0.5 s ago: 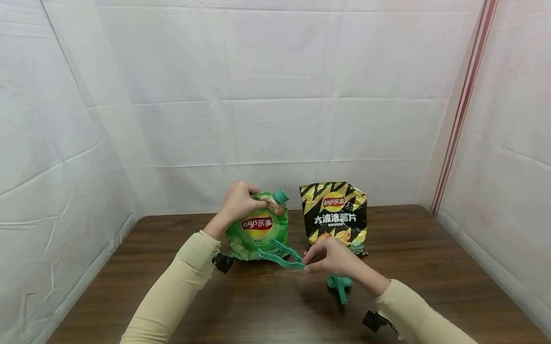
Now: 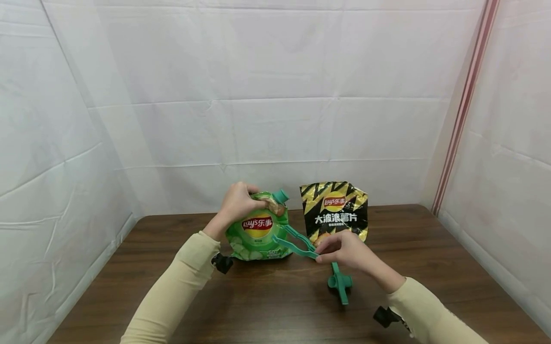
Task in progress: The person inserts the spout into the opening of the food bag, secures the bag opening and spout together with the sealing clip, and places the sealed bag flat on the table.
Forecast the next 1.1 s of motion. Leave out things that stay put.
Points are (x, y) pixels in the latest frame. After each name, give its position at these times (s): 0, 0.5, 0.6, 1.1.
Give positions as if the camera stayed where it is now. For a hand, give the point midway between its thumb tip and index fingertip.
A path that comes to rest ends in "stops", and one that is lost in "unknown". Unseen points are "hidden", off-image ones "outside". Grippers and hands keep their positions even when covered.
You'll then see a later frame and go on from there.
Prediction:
teal hinged sealing clip: (298, 243) (301, 228) (301, 226) (297, 213)
right hand: (309, 253) (313, 241) (312, 239) (308, 229)

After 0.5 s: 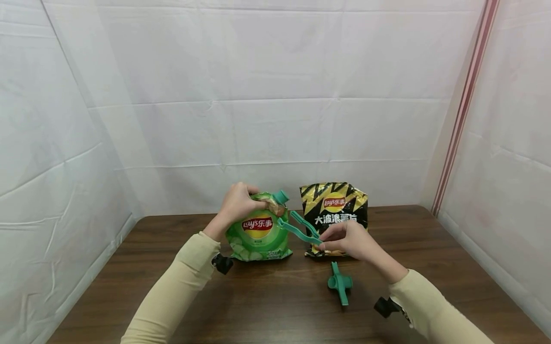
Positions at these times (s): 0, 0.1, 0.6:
teal hinged sealing clip: (301, 228) (301, 227) (297, 214)
right hand: (313, 242) (312, 240) (308, 229)

